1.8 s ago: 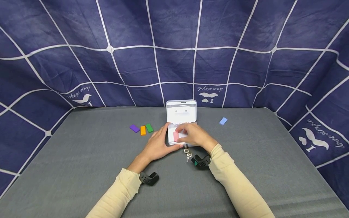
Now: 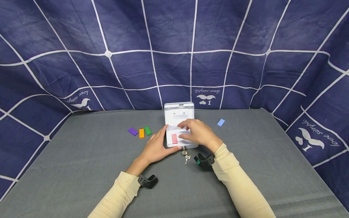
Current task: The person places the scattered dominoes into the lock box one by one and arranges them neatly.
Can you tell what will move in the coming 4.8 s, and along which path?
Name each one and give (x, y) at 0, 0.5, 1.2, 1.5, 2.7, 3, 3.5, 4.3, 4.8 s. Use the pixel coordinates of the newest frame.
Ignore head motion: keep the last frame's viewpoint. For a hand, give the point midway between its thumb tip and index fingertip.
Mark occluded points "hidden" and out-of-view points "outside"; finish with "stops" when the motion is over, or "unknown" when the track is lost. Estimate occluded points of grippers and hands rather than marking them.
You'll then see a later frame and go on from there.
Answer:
right hand: (177, 132) (179, 130) (188, 123) (192, 120) (205, 113) (208, 113) (214, 113) (219, 115) (220, 118)

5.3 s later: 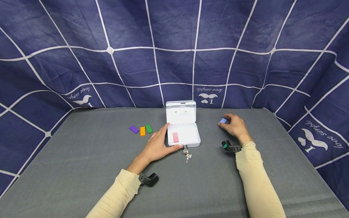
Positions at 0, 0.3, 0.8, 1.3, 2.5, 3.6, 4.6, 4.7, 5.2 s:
light blue domino: (223, 121) (223, 121) (223, 122) hidden (223, 118) (222, 110) (216, 108) (215, 109) (207, 112)

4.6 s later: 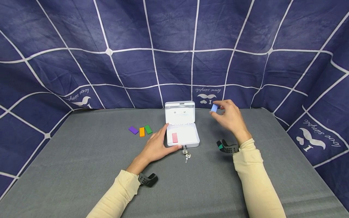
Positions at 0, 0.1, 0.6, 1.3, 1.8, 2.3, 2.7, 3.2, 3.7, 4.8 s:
light blue domino: (214, 108) (213, 109) (205, 112) (196, 116) (192, 120) (187, 125) (184, 129) (182, 132) (181, 136) (179, 137)
right hand: (212, 107) (211, 107) (202, 111) (193, 117) (187, 121) (183, 126) (180, 130) (178, 134) (178, 137) (177, 139)

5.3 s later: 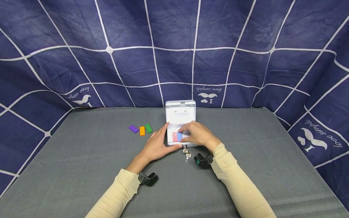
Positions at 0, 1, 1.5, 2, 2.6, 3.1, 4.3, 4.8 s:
left hand: (172, 134) (172, 134) (172, 134) (172, 134) (171, 135) (159, 129) (145, 129) (145, 129)
right hand: (178, 138) (180, 131) (185, 126) (188, 129) (189, 132) stops

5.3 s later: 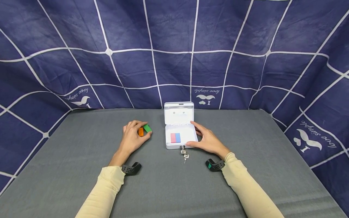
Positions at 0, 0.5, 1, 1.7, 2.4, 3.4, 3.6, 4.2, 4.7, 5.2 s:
green domino: (147, 128) (151, 130) (155, 128) (162, 124) (173, 125) (186, 132) (187, 133) (191, 134) (193, 136) (193, 136)
left hand: (146, 129) (150, 131) (153, 129) (161, 126) (172, 127) (186, 134) (187, 135) (190, 137) stops

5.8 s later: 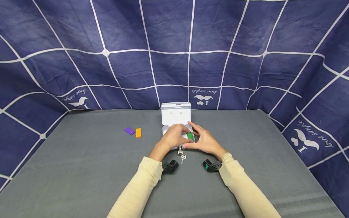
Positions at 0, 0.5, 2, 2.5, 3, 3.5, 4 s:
left hand: (190, 139) (190, 138) (184, 131) (178, 126) (168, 120) (155, 116) (147, 116)

